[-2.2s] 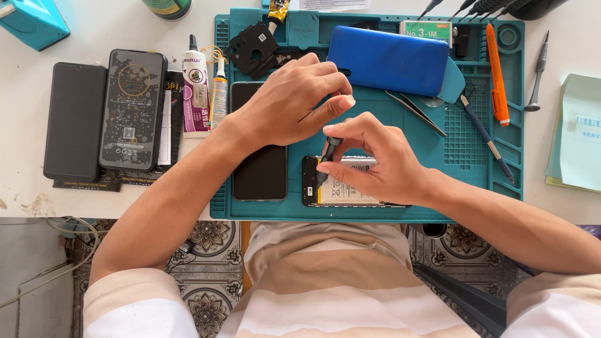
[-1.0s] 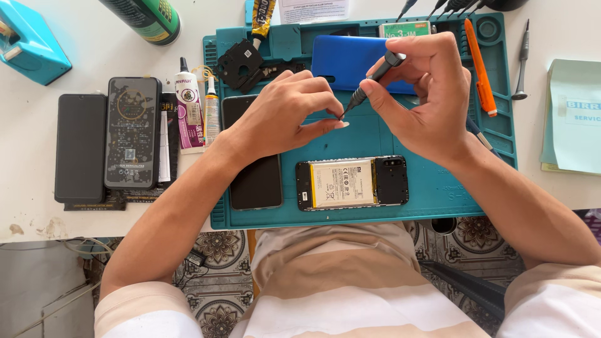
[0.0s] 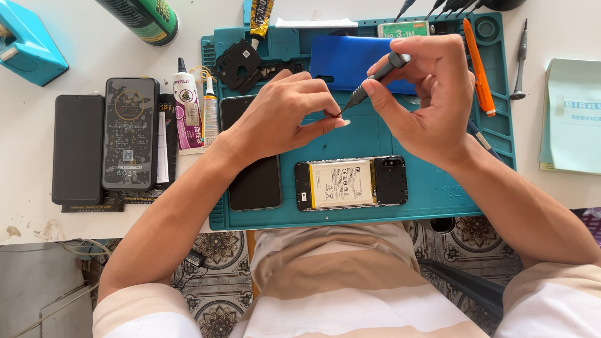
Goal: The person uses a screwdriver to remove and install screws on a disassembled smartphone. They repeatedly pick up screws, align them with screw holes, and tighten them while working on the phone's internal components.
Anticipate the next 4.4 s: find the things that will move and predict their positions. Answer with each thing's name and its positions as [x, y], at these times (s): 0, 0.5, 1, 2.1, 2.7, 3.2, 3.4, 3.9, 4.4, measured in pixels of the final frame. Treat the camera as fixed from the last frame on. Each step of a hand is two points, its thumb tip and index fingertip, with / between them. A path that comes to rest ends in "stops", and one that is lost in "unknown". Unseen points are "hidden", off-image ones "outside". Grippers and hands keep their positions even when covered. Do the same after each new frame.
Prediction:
dark grey precision screwdriver: [373, 82] [364, 91] [365, 90] [360, 100] [361, 102] [362, 100] [364, 101] [373, 102] [372, 98]
left hand: [341, 128]/[330, 119] [336, 133]/[327, 120] [338, 138]/[326, 126] [340, 139]/[322, 130] [340, 146]/[325, 130] [339, 144]/[324, 129] [338, 145]/[325, 130] [334, 133]/[331, 124] [335, 132]/[332, 122]
right hand: [368, 85]/[401, 53] [357, 95]/[382, 60] [358, 93]/[385, 63] [353, 103]/[373, 69] [355, 105]/[377, 73] [356, 106]/[378, 74] [357, 106]/[382, 75] [367, 105]/[404, 77] [364, 103]/[397, 73]

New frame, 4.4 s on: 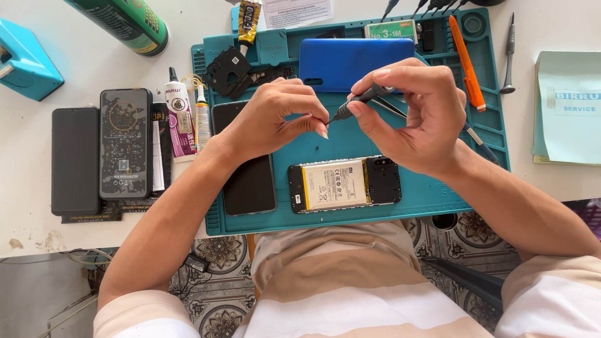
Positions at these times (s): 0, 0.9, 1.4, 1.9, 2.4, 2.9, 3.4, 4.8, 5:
dark grey precision screwdriver: [362, 100] [365, 100] [359, 104] [353, 109] [346, 119] [370, 87] [372, 86] [362, 95] [361, 97]
left hand: [327, 134]/[324, 123] [329, 133]/[325, 122] [331, 134]/[326, 123] [316, 108]/[323, 114] [326, 127]/[330, 119] [333, 122]/[329, 114] [333, 121]/[327, 115] [332, 127]/[320, 119] [334, 127]/[321, 119]
right hand: [354, 104]/[384, 74] [356, 106]/[390, 75] [353, 107]/[382, 79] [349, 113]/[374, 82] [349, 120]/[372, 90] [367, 86]/[404, 56] [368, 87]/[407, 58] [359, 98]/[390, 69] [355, 98]/[385, 68]

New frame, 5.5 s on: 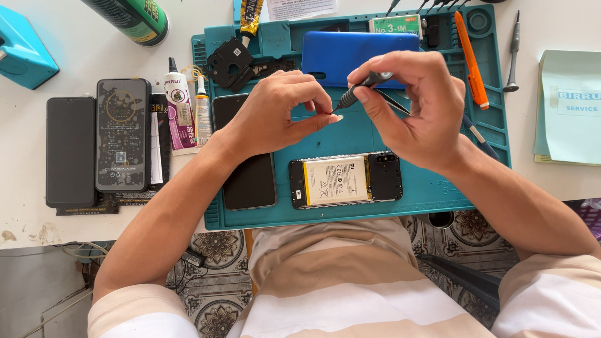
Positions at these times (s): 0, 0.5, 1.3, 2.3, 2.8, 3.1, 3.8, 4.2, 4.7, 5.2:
dark grey precision screwdriver: [362, 89] [340, 108] [330, 119] [331, 124] [332, 124] [333, 121] [331, 125] [335, 118] [333, 117] [329, 124]
left hand: [335, 122]/[324, 114] [329, 136]/[325, 126] [321, 124]/[325, 119] [322, 125]/[328, 117] [321, 125]/[326, 119] [323, 125]/[328, 120] [323, 125]/[329, 117] [322, 125]/[328, 120] [322, 125]/[329, 118] [321, 124]/[327, 114]
right hand: [359, 89]/[381, 61] [336, 111]/[340, 94] [332, 128]/[330, 107] [335, 135]/[326, 113] [335, 135]/[336, 118] [339, 130]/[338, 114] [336, 137]/[332, 116] [339, 126]/[344, 107] [336, 126]/[337, 105] [333, 133]/[328, 118]

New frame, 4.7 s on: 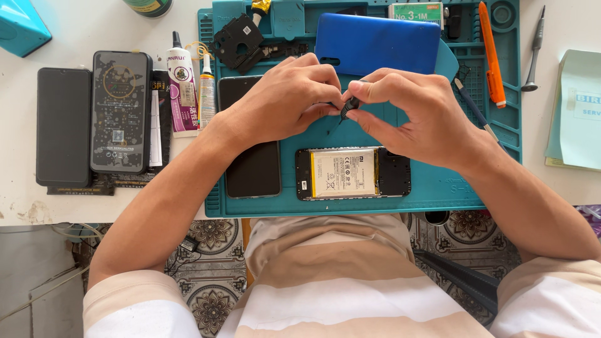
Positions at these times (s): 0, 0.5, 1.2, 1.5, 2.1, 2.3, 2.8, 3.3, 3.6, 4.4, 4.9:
dark grey precision screwdriver: [348, 107] [344, 114] [343, 114] [345, 111] [345, 114] [345, 115] [347, 110] [346, 112] [355, 100] [374, 78] [380, 73]
right hand: [350, 117]/[354, 94] [347, 123]/[345, 108] [345, 128]/[338, 103] [347, 125]/[345, 102] [349, 129]/[341, 103] [351, 131]/[348, 110] [354, 126]/[348, 102] [346, 122]/[347, 108] [360, 105]/[366, 88] [371, 86]/[390, 59] [377, 77]/[402, 52]

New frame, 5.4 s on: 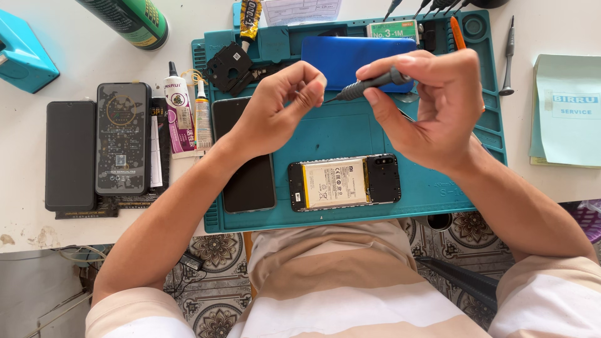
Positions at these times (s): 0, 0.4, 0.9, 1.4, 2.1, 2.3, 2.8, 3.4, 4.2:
dark grey precision screwdriver: [370, 85] [373, 91] [371, 90] [370, 88] [339, 88] [336, 87] [332, 90] stops
left hand: [324, 88]/[321, 96] [311, 73]/[317, 96] [316, 77]/[321, 100] [316, 77]/[323, 100] [302, 60]/[318, 66] [307, 64]/[319, 75] [337, 105]/[330, 81] [326, 95]/[330, 82] [315, 81]/[312, 85]
right hand: [370, 93]/[407, 68] [376, 100]/[425, 82] [376, 98]/[422, 82] [375, 95]/[418, 80] [336, 98]/[345, 66] [333, 99]/[340, 69] [333, 103]/[332, 79] [331, 105]/[335, 81] [330, 109]/[338, 87]

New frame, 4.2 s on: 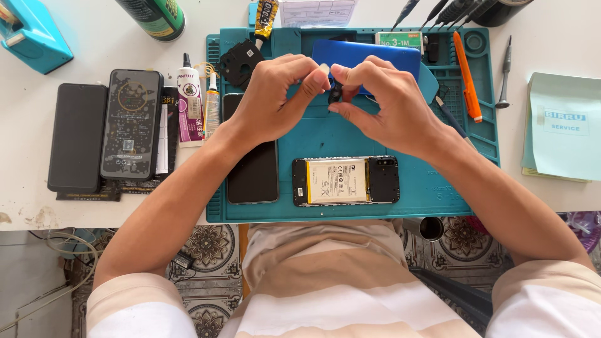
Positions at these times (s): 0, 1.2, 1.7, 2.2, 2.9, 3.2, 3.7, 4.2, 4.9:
dark grey precision screwdriver: [336, 91] [338, 94] [337, 93] [342, 91] [338, 95] [343, 88] [364, 67] [372, 60] [351, 80]
left hand: [326, 79]/[322, 84] [311, 59]/[318, 79] [310, 61]/[317, 82] [310, 60]/[317, 80] [309, 60]/[316, 80] [313, 60]/[316, 80] [324, 106]/[325, 98] [328, 110]/[321, 109] [316, 107]/[314, 104]
right hand: [336, 109]/[346, 88] [329, 107]/[340, 86] [335, 106]/[342, 84] [341, 102]/[343, 76] [338, 105]/[338, 86] [334, 98]/[341, 67] [355, 80]/[377, 52] [362, 70]/[388, 43] [347, 91]/[365, 63]

